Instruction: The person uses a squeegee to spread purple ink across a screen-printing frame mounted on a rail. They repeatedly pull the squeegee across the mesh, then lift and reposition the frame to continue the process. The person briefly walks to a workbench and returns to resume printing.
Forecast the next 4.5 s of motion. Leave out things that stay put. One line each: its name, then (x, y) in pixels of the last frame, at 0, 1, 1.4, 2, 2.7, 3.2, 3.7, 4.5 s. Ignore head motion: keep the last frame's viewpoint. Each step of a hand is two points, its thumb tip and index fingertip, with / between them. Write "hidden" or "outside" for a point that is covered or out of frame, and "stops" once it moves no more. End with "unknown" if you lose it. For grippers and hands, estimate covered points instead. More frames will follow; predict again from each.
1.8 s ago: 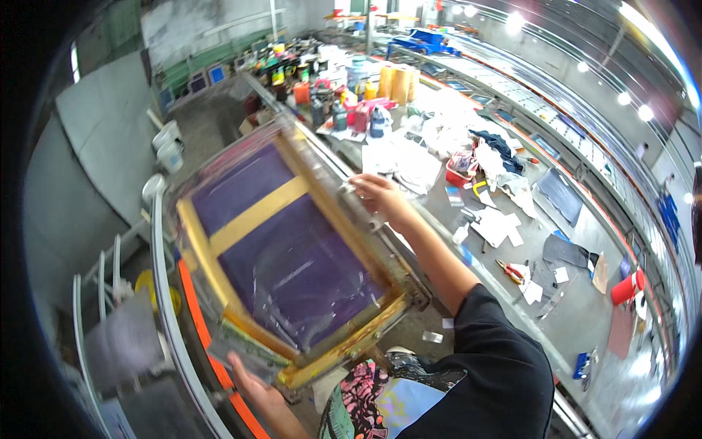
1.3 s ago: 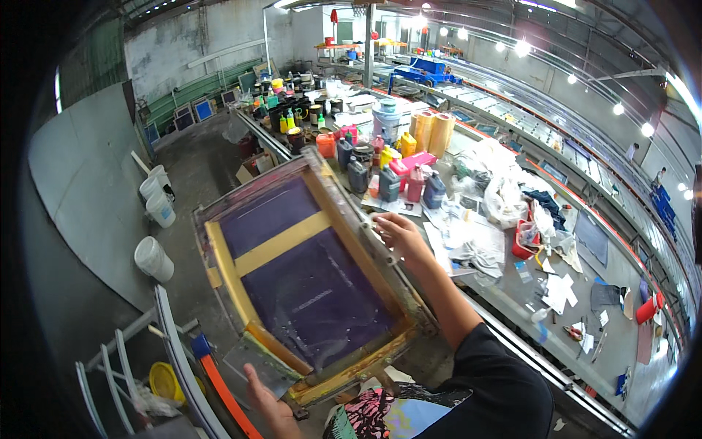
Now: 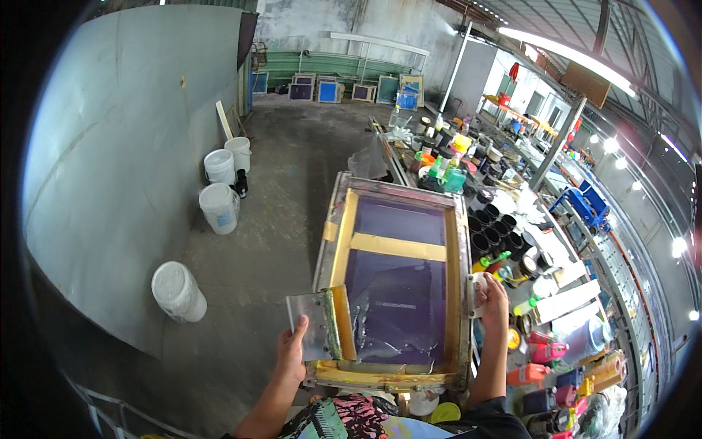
purple mesh screen-printing frame: (395, 283) (301, 112) (310, 91) (322, 79) (364, 62) (383, 79) (417, 110) (429, 137)
metal-handled squeegee with yellow blade: (321, 325) (266, 172) (274, 140) (288, 112) (356, 96) (380, 98) (394, 120) (408, 145)
left hand: (300, 318)/(306, 321) (256, 169)/(260, 176) (264, 135)/(266, 142) (282, 106)/(284, 112) (354, 90)/(355, 98) (380, 94)/(379, 102) (393, 112)/(391, 117) (411, 139)/(408, 144)
right hand: (488, 277)/(483, 273) (345, 125)/(342, 127) (350, 110)/(348, 112) (346, 87)/(344, 87) (413, 110)/(414, 112) (426, 128)/(429, 132) (434, 150)/(433, 151) (427, 190)/(425, 190)

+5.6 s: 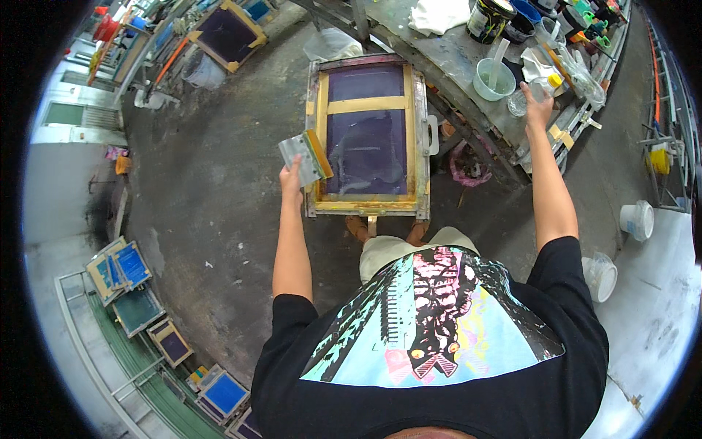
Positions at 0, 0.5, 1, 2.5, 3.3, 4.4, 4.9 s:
metal-handled squeegee with yellow blade: (305, 158) (312, 142) (362, 112) (358, 151) (375, 196) (330, 167) (323, 172)
clear plastic bottle with yellow cap: (532, 95) (515, 214) (488, 265) (490, 220) (488, 217) (439, 179) (438, 179)
left hand: (299, 157)/(302, 160) (318, 152)/(310, 150) (356, 126)/(357, 113) (348, 171)/(351, 155) (366, 204)/(375, 191) (334, 176)/(329, 178) (330, 181)/(324, 179)
right hand: (521, 84)/(541, 90) (502, 213)/(522, 205) (479, 260)/(498, 260) (478, 222)/(494, 215) (475, 219)/(492, 208) (430, 188)/(426, 175) (426, 180)/(423, 175)

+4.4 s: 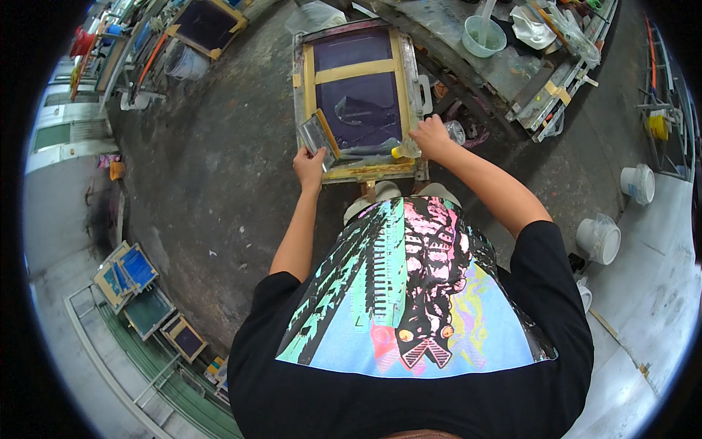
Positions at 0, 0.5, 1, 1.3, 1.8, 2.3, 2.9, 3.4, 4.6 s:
purple mesh screen-printing frame: (358, 95) (358, 95) (358, 95) (358, 95) (358, 95) (358, 95) (358, 95) (358, 95) (377, 94)
metal-handled squeegee with yellow blade: (318, 139) (312, 145) (382, 130) (328, 134) (357, 123) (342, 138) (321, 145) (349, 125) (323, 142)
clear plastic bottle with yellow cap: (429, 140) (428, 141) (445, 143) (456, 155) (436, 142) (433, 144) (505, 75) (532, 57) (578, 81)
left hand: (323, 148)/(319, 150) (320, 153)/(314, 152) (385, 137)/(379, 134) (332, 142)/(326, 141) (360, 131)/(352, 129) (347, 143)/(340, 143) (327, 151)/(323, 152) (348, 142)/(341, 132) (320, 153)/(319, 160)
right hand: (424, 152)/(418, 138) (418, 144)/(415, 139) (440, 159)/(441, 129) (449, 170)/(459, 138) (434, 154)/(424, 133) (431, 150)/(425, 132) (493, 71)/(514, 60) (518, 49)/(546, 52) (437, 102)/(447, 105)

